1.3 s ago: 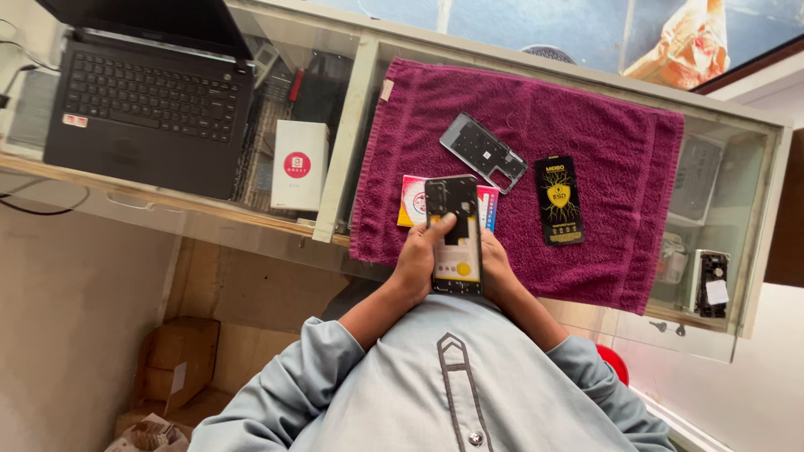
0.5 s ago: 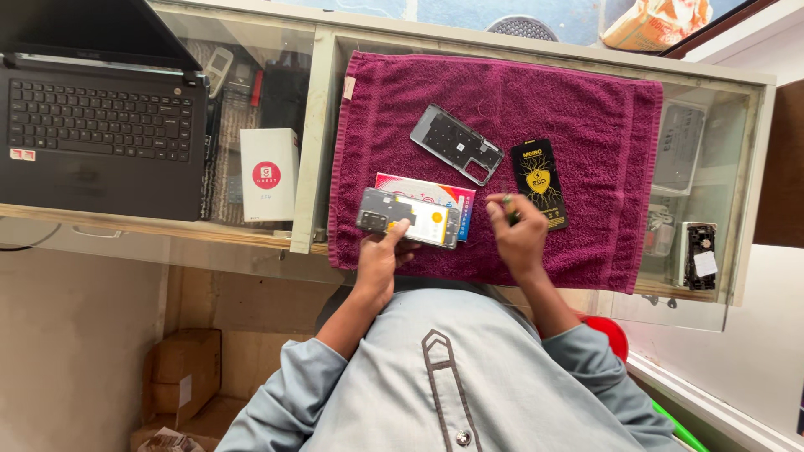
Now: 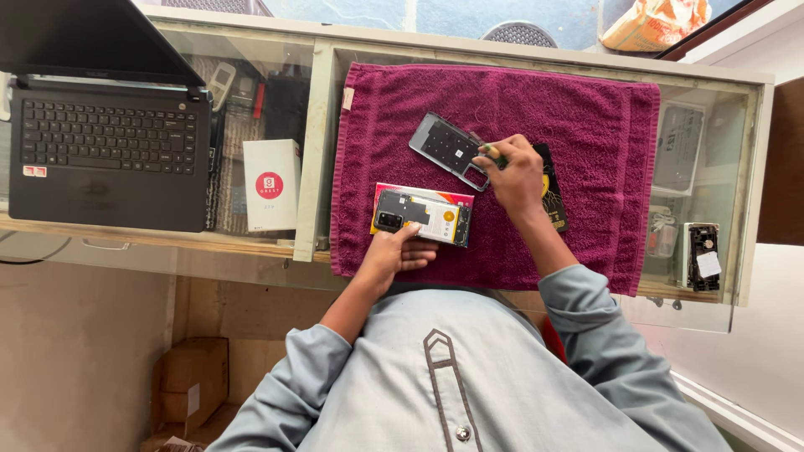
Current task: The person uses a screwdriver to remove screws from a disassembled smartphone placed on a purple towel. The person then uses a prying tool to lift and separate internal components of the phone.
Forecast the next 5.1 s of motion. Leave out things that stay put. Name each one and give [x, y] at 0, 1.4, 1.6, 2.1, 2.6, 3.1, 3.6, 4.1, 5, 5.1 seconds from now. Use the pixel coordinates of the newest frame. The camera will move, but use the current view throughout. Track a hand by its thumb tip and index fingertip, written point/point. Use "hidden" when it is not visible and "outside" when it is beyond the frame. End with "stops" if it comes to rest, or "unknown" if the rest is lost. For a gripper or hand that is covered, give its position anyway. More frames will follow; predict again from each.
green and yellow screwdriver: [491, 152] [504, 210] [497, 209] [483, 197] [479, 191] [478, 191] [480, 188] [479, 194] [494, 176] [499, 177]
left hand: [415, 224]/[427, 233] [426, 242]/[415, 191] [425, 241]/[414, 191] [424, 242]/[414, 192] [425, 242]/[413, 192] [426, 242]/[413, 191] [426, 242]/[412, 190] [425, 241]/[411, 189] [459, 167]/[456, 165] [458, 160]/[458, 153]
right hand: [474, 159]/[485, 149] [501, 214]/[503, 203] [494, 210]/[497, 203] [476, 196]/[482, 193] [470, 194]/[483, 184] [464, 195]/[467, 175] [465, 198]/[475, 169] [466, 195]/[481, 181] [491, 182]/[495, 171] [494, 183]/[501, 174]

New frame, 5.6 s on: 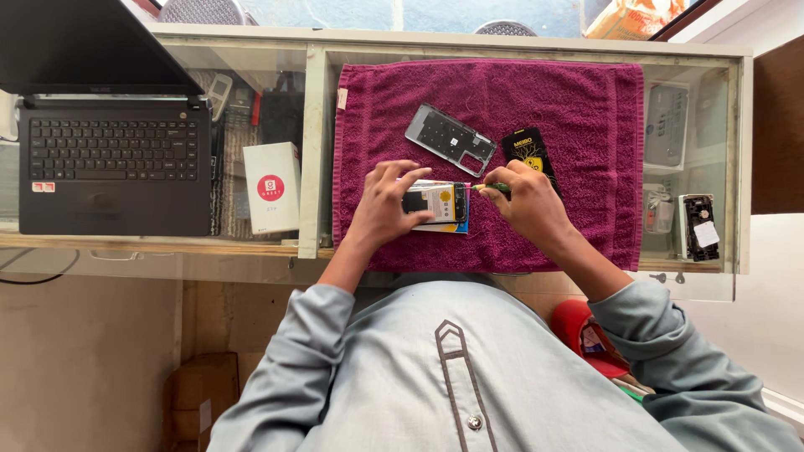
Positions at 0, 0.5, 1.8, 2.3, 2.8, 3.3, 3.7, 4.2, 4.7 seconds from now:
green and yellow screwdriver: [489, 187] [483, 185] [457, 175] hidden hidden hidden hidden hidden hidden
left hand: [431, 220]/[425, 172] [419, 237]/[403, 183] [416, 235]/[403, 185] [432, 219]/[425, 210] [499, 398]/[539, 410] [493, 392]/[528, 396] [485, 270]/[508, 253] [446, 241]/[445, 188] [451, 215]/[445, 188]
right hand: [480, 191]/[488, 184] [474, 186]/[485, 183] [455, 184]/[457, 173] [458, 188]/[449, 173] [455, 185]/[442, 166] [454, 181]/[441, 160] [451, 197]/[453, 182] [462, 189]/[459, 175] [453, 193]/[455, 178]

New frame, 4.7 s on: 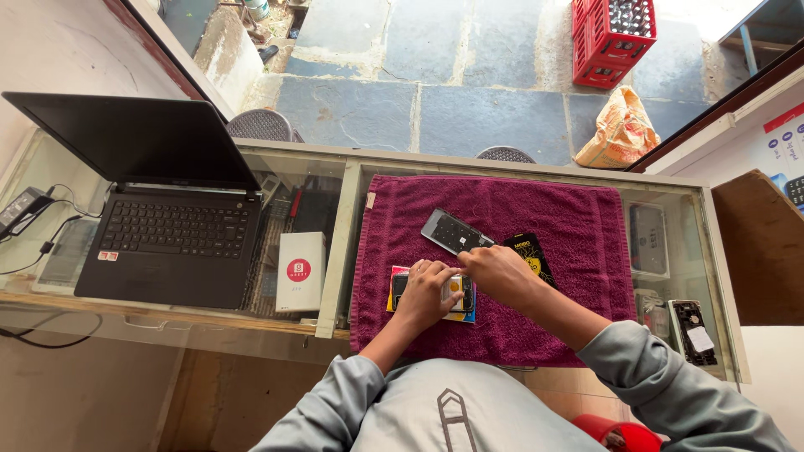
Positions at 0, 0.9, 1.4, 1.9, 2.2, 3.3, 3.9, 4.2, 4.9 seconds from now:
green and yellow screwdriver: hidden [499, 253] [516, 245] [534, 237] [542, 233] [507, 289] [498, 283] [474, 271] hidden
left hand: [462, 294]/[458, 270] [469, 279]/[464, 277] [471, 271]/[463, 268] [465, 261]/[458, 261] [463, 236]/[456, 235] [445, 314]/[443, 267] [445, 313]/[439, 268] [446, 314]/[443, 261] [442, 315]/[444, 271]
right hand: [465, 274]/[466, 261] [501, 257]/[496, 259] unknown

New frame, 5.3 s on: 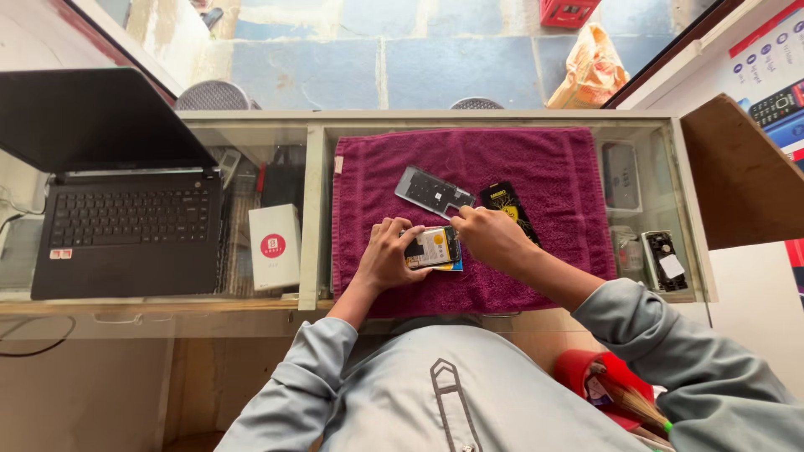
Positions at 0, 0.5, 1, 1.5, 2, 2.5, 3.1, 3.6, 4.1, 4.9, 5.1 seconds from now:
green and yellow screwdriver: hidden hidden hidden [466, 228] [468, 224] [462, 223] [464, 223] [462, 222] [464, 224] [473, 224] [484, 215]
left hand: [427, 270]/[421, 227] [434, 271]/[427, 225] [471, 275]/[463, 226] [467, 221]/[458, 205] [426, 241]/[407, 237] [424, 266]/[404, 220] [424, 266]/[410, 222] [424, 270]/[411, 226] [424, 271]/[410, 227] [425, 272]/[411, 226] [432, 254]/[419, 219]
right hand: [467, 232]/[465, 227] [461, 228]/[462, 222] [457, 233]/[454, 227] [464, 230]/[467, 220] [462, 229]/[470, 220] [464, 229]/[467, 225] [467, 225]/[466, 215] [465, 222]/[464, 211] [462, 229]/[468, 215] [466, 225]/[474, 221] [479, 221]/[481, 215]

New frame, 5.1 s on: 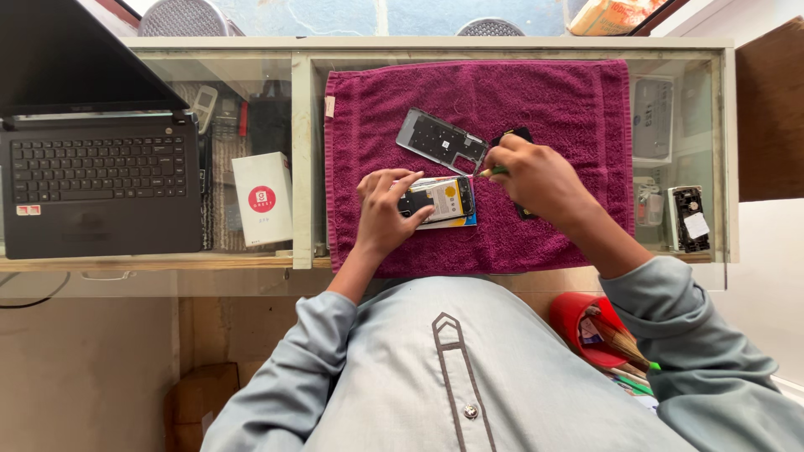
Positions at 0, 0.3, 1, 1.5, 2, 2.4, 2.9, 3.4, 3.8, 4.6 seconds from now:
green and yellow screwdriver: [494, 171] [509, 181] [510, 192] [510, 191] [506, 183] [519, 193] [506, 199] [493, 189] [473, 184] [474, 180]
left hand: [434, 212]/[420, 174] [462, 207]/[459, 168] [461, 205]/[458, 175] [459, 205]/[456, 176] [461, 171]/[459, 168] [441, 156]/[440, 148] [438, 229]/[420, 176] [434, 228]/[420, 179] stops
right hand: [488, 177]/[490, 170] [501, 186]/[508, 179] [504, 195]/[509, 189] [504, 192]/[510, 187] [503, 183]/[506, 181] [514, 193]/[518, 188] [501, 201]/[506, 194] [485, 190]/[488, 186] [475, 190]/[480, 183] [476, 183]/[475, 173]

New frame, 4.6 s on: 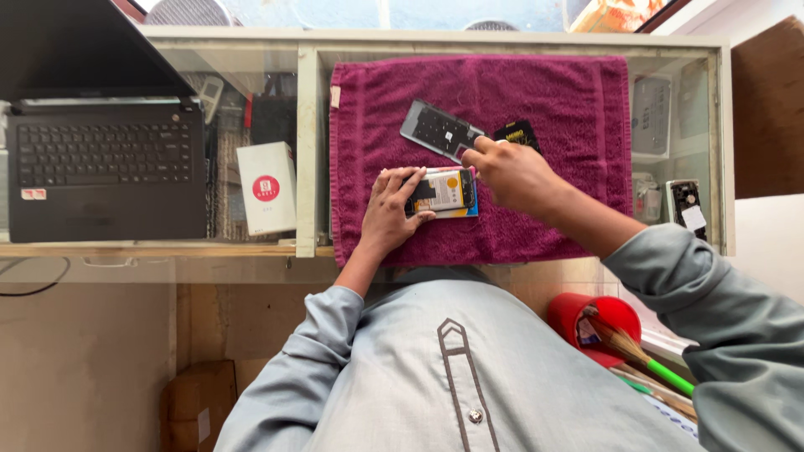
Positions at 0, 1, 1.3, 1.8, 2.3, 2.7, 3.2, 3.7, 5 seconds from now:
green and yellow screwdriver: [477, 168] [471, 165] [476, 173] [478, 180] [495, 168] [504, 169] [503, 191] [496, 188] [470, 177]
left hand: [434, 217]/[422, 168] [432, 212]/[420, 163] [432, 215]/[421, 165] [433, 214]/[423, 166] [458, 192]/[452, 172] [462, 160]/[459, 159] [452, 184]/[442, 149] [433, 223]/[420, 168] unknown
right hand: [479, 172]/[478, 162] [473, 171]/[471, 154] [477, 175]/[477, 162] [478, 185]/[488, 171] [491, 177]/[494, 167] [497, 176]/[504, 167] [495, 196]/[502, 190] [488, 189]/[499, 187] [476, 184]/[477, 179]

